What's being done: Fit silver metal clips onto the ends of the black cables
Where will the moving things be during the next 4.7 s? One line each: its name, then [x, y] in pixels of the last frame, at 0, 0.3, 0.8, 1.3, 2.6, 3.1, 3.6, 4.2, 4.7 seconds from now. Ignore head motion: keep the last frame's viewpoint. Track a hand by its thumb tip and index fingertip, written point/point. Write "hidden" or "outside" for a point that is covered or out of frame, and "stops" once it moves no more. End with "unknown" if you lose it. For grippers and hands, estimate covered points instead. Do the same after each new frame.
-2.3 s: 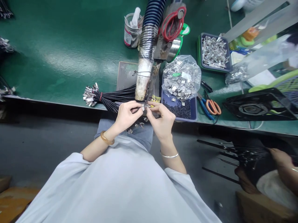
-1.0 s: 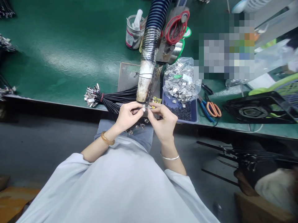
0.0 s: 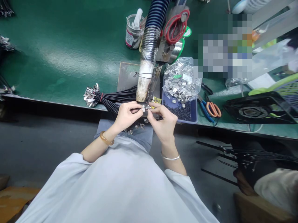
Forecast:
silver metal clip: [146, 108] [146, 108] [147, 108] [145, 110] [147, 111] [145, 115] [142, 115] [143, 113] [144, 111]
left hand: [143, 109]/[146, 112] [143, 109]/[146, 111] [143, 110]/[145, 112] [142, 109]/[142, 110] [142, 111]/[146, 113] [144, 114]/[141, 118] [139, 116]/[139, 118] [142, 114]/[142, 116] [143, 112]/[141, 114]
right hand: [149, 110]/[148, 115] [148, 109]/[147, 113] [149, 110]/[148, 114] [147, 110]/[148, 114] [151, 106]/[153, 111] [152, 113]/[152, 115] [143, 114]/[144, 118] [166, 102]/[167, 104] [174, 101]/[175, 104]

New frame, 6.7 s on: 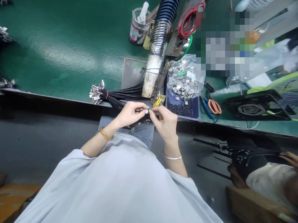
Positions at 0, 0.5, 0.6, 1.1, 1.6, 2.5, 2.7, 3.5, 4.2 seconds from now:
silver metal clip: [149, 110] [152, 109] [152, 108] [153, 106] [152, 105] [152, 105] [152, 104] [153, 105] [152, 107]
left hand: [146, 111]/[148, 114] [152, 109]/[150, 111] [152, 109]/[150, 111] [150, 106]/[150, 109] [150, 105]/[150, 106] [151, 106]/[149, 108] [150, 105]/[149, 107] [150, 107]/[149, 108] [149, 107]/[149, 110]
right hand: [149, 110]/[150, 115] [161, 110]/[161, 109] [155, 110]/[155, 112] [155, 107]/[155, 111] [154, 105]/[154, 109] [153, 106]/[154, 109] [153, 105]/[154, 108] [155, 107]/[155, 112] [153, 107]/[154, 111]

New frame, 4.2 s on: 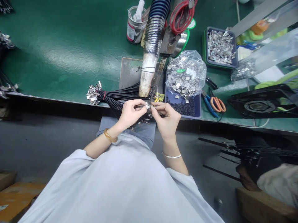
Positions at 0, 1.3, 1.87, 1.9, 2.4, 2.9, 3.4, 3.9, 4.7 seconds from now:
black cable with metal end: [140, 108] [134, 107] hidden hidden hidden hidden hidden hidden hidden
black cable with metal end: hidden hidden [137, 98] [137, 98] [139, 110] [138, 108] [139, 109] [140, 110] [140, 107]
silver metal clip: [149, 107] [141, 105] hidden hidden hidden hidden hidden hidden hidden
silver metal clip: hidden hidden hidden hidden [183, 98] [151, 106] stops
left hand: [147, 107]/[147, 110] [141, 103]/[141, 107] [134, 96]/[136, 99] [134, 97]/[136, 99] [145, 108]/[144, 114] [148, 107]/[146, 110] [147, 108]/[143, 115] [147, 109]/[146, 112] [149, 108]/[146, 111]
right hand: [151, 107]/[152, 111] [204, 120]/[206, 115] [179, 96]/[179, 100] [177, 97]/[178, 100] [179, 96]/[179, 99] [153, 107]/[152, 110] [148, 108]/[148, 109] [149, 108]/[148, 109] [151, 110]/[149, 110]

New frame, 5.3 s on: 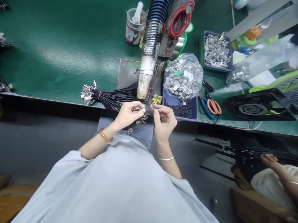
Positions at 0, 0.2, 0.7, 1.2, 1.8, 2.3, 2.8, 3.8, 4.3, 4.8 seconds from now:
black cable with metal end: [137, 110] [137, 108] [137, 107] [137, 107] [138, 107] [138, 106] [138, 108] [138, 115] stops
silver metal clip: [149, 107] [147, 106] [146, 105] [145, 106] [147, 105] [147, 106] [147, 108] [149, 115] [147, 121] [148, 117]
thin solder wire: hidden hidden [157, 93] [157, 94] [156, 95] [158, 93] [162, 95] [169, 98] hidden hidden
left hand: [145, 110]/[143, 113] [145, 108]/[144, 111] [145, 106]/[144, 109] [144, 107]/[145, 110] [146, 106]/[147, 108] [146, 107]/[147, 110] [144, 108]/[147, 111] [144, 114]/[148, 116] [145, 120]/[142, 123] [147, 117]/[144, 119]
right hand: [155, 110]/[154, 112] [151, 110]/[150, 113] [149, 110]/[146, 113] [147, 111]/[145, 116] [149, 108]/[149, 111] [149, 109]/[149, 113] [148, 108]/[149, 112] [174, 104]/[171, 108] unknown

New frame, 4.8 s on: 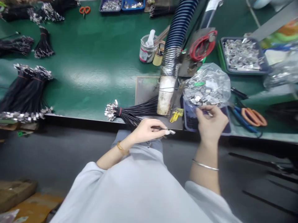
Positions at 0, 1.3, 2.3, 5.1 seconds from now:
silver metal clip: [205, 111] [169, 125] [172, 125] hidden
left hand: [170, 131]/[167, 133] [164, 126]/[162, 132] [167, 125]/[167, 129] [158, 118]/[159, 119]
right hand: [196, 101]/[198, 102] [170, 125]/[168, 131] [180, 128]/[181, 128] [205, 114]/[208, 116]

